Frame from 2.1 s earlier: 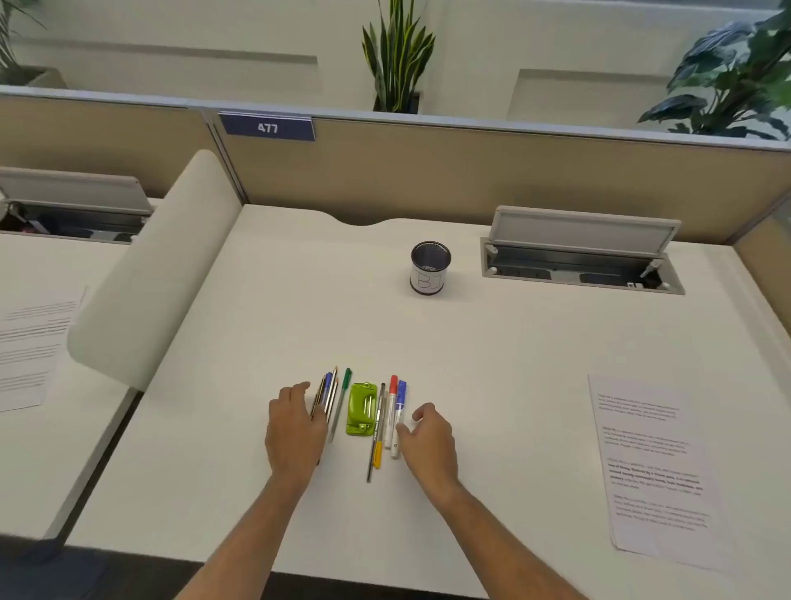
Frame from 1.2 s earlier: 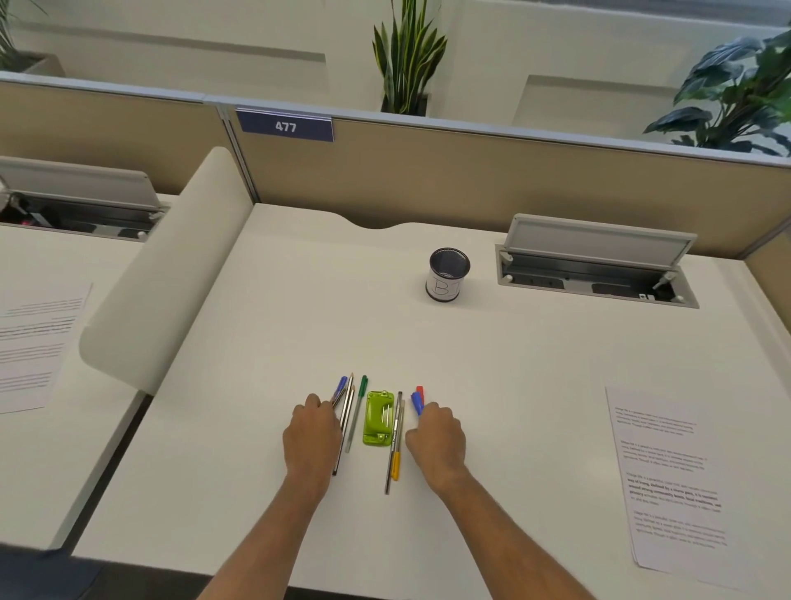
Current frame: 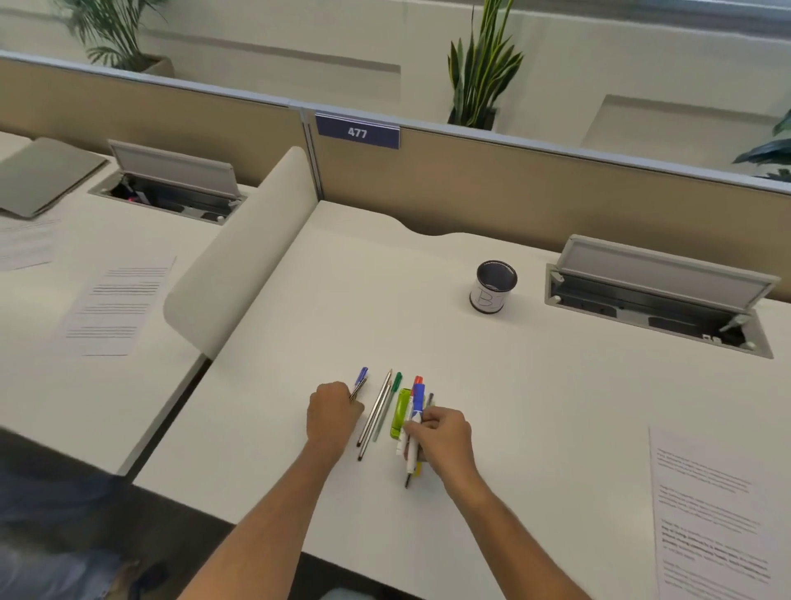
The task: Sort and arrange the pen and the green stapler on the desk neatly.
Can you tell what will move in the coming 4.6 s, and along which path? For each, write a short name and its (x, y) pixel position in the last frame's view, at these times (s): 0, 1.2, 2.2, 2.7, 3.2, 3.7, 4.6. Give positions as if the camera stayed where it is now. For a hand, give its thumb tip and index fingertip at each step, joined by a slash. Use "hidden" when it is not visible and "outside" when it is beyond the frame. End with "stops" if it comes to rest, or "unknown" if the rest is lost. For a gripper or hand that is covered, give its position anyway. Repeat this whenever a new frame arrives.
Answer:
red and blue capped markers: (412, 423) (294, 385) stops
blue pen and striped pencils: (357, 387) (278, 371) (276, 380) stops
green pen and silver pens: (381, 409) (381, 409) (381, 409) (381, 409) (378, 410) (382, 392) (383, 387)
yellow pen and grey pencil: (420, 445) (420, 445) (420, 445) (420, 445) (421, 438) (428, 433) (431, 432)
left hand: (350, 408)/(347, 415) (279, 367)/(272, 374) (272, 369)/(272, 374) (363, 409)/(358, 403) (380, 414)/(370, 406) (360, 422)/(365, 422) (364, 397)/(365, 401)
right hand: (408, 426)/(417, 433) (277, 381)/(294, 384) (315, 401)/(316, 408) (423, 454)/(420, 454) (419, 441)/(428, 443) (423, 441)/(432, 441) (429, 441)/(434, 449)

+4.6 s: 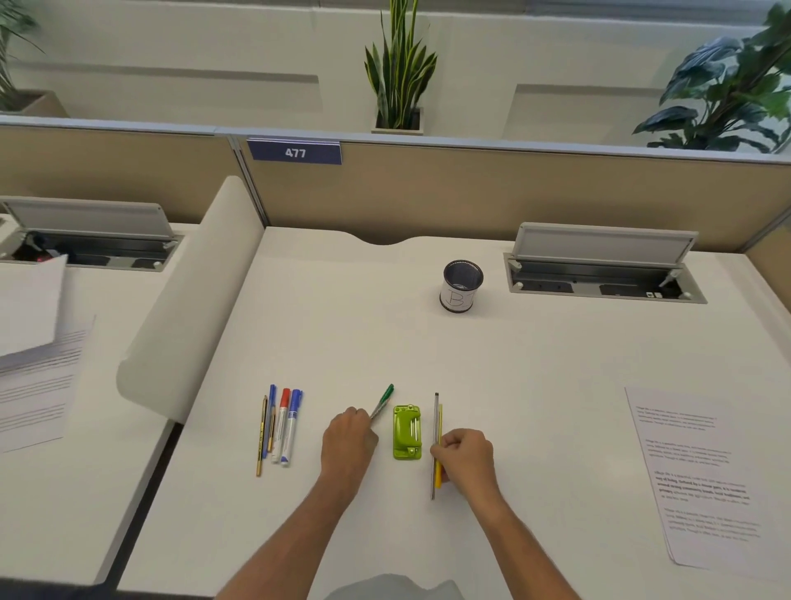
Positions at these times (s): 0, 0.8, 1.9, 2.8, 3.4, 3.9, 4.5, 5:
green stapler (hole punch): (407, 432) (407, 432) (407, 432) (407, 432) (403, 430) (405, 426) (485, 429) (513, 438)
green pen and silver pens: (377, 409) (235, 435) (251, 432) stops
yellow pen and grey pencil: (438, 445) (308, 446) (295, 440) stops
left hand: (360, 425)/(362, 428) (240, 440)/(238, 446) (250, 429)/(243, 431) (251, 427)/(246, 423) (352, 428)/(348, 422) (396, 423)/(392, 425) (478, 423)/(475, 421) (515, 436)/(510, 434)
right hand: (436, 455)/(443, 461) (307, 450)/(313, 453) (299, 441)/(305, 442) (309, 435)/(307, 438) (399, 440)/(404, 434) (394, 443)/(405, 442) (480, 451)/(499, 445) (523, 463)/(541, 454)

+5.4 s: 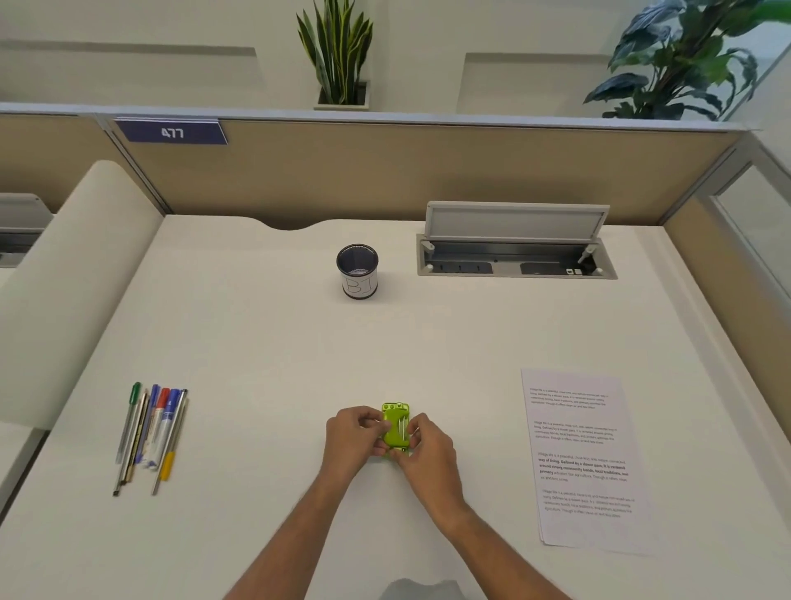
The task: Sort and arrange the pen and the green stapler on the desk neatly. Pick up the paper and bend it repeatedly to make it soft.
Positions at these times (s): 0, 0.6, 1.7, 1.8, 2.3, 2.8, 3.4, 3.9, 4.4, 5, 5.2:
green stapler (hole punch): (395, 427) (414, 431) stops
printed paper sheets: (582, 456) (582, 456) (595, 459) (604, 456) (649, 372) (611, 414) (588, 418) (646, 456) (640, 405) (578, 418) (597, 416)
left hand: (385, 427)/(383, 423) (505, 452)/(495, 433) (560, 492)/(529, 415) (562, 479)/(528, 411) (592, 372)/(578, 361) (575, 408)/(577, 398) (556, 427)/(561, 430) (554, 411)/(587, 413) (569, 367)/(550, 356) (530, 421)/(532, 423) (540, 414)/(536, 413)
right hand: (386, 451)/(404, 440) (606, 463)/(620, 461) (630, 455)/(630, 442) (635, 456)/(632, 434) (695, 417)/(705, 389) (633, 439)/(644, 418) (609, 449)/(608, 436) (710, 448)/(709, 400) (721, 439)/(715, 406) (625, 462)/(630, 458) (636, 457)/(646, 446)

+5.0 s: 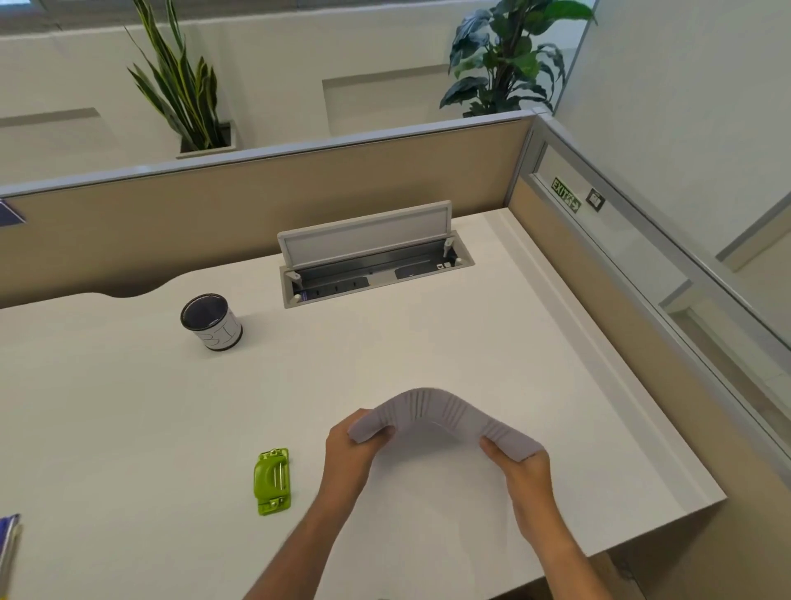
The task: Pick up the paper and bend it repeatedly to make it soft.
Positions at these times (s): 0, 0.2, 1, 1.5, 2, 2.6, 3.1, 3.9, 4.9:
printed paper sheets: (439, 412) (452, 405) (444, 430) (438, 373) (445, 404) (471, 421) (467, 423) (453, 409) (455, 426)
left hand: (389, 431)/(387, 433) (388, 422)/(388, 422) (396, 399)/(411, 390) (398, 389)/(393, 371) (408, 427)/(400, 434) (406, 443)/(408, 446) (390, 407)/(397, 400) (378, 412)/(376, 403) (407, 393)/(415, 395)
right hand: (482, 442)/(487, 436) (487, 435)/(498, 420) (485, 415)/(463, 408) (464, 388)/(469, 374) (460, 422)/(456, 418) (498, 433)/(522, 390) (526, 421)/(515, 414) (493, 429)/(493, 421) (503, 409)/(480, 403)

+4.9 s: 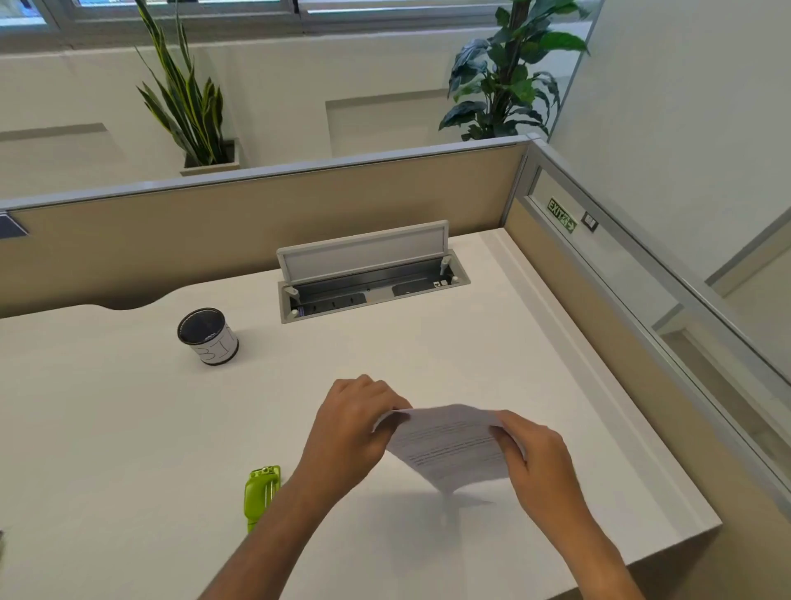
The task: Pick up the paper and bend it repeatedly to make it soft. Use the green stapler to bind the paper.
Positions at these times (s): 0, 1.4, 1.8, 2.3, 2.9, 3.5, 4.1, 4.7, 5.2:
green stapler (hole punch): (261, 496) (261, 496) (261, 496) (261, 496) (242, 504) stops
printed paper sheets: (447, 445) (436, 416) (407, 444) (357, 478) (332, 485) (330, 482) (314, 487) stops
left hand: (400, 412)/(408, 413) (379, 423)/(381, 421) (314, 438)/(318, 436) (232, 497)/(225, 492) (252, 501)/(241, 495) (252, 504)/(241, 494) (251, 503)/(242, 491) (252, 492)/(246, 496) (257, 492)/(241, 497)
right hand: (496, 429)/(473, 423) (482, 435)/(475, 427) (461, 446)/(446, 435) (407, 470)/(392, 461) (381, 475)/(365, 466) (380, 467)/(363, 458) (365, 473)/(348, 465) stops

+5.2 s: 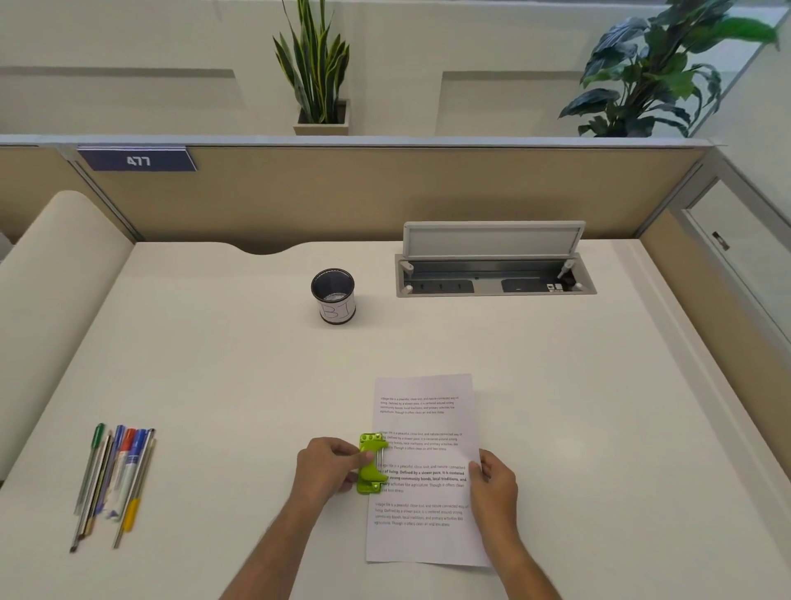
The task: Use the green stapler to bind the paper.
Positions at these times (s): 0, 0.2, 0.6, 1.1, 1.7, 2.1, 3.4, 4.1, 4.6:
green stapler (hole punch): (372, 463) (372, 463) (372, 462) (371, 462) (374, 462) (379, 466) (399, 475) stops
printed paper sheets: (424, 468) (425, 467) (425, 467) (425, 469) (439, 467) (476, 461) (509, 446) (552, 423) (562, 469)
left hand: (374, 457)/(356, 457) (372, 460)/(350, 462) (370, 458)/(346, 462) (368, 458)/(343, 467) (373, 454)/(353, 466) (386, 445)/(370, 444) (459, 441)/(458, 434) (489, 429)/(483, 432) (481, 431)/(476, 420)
right hand: (476, 470)/(460, 459) (475, 470)/(460, 461) (476, 469)/(461, 457) (474, 470)/(459, 456) (489, 469)/(475, 458) (527, 471)/(518, 457) (538, 462)/(541, 449) (638, 469)/(711, 389) (632, 478)/(625, 469)

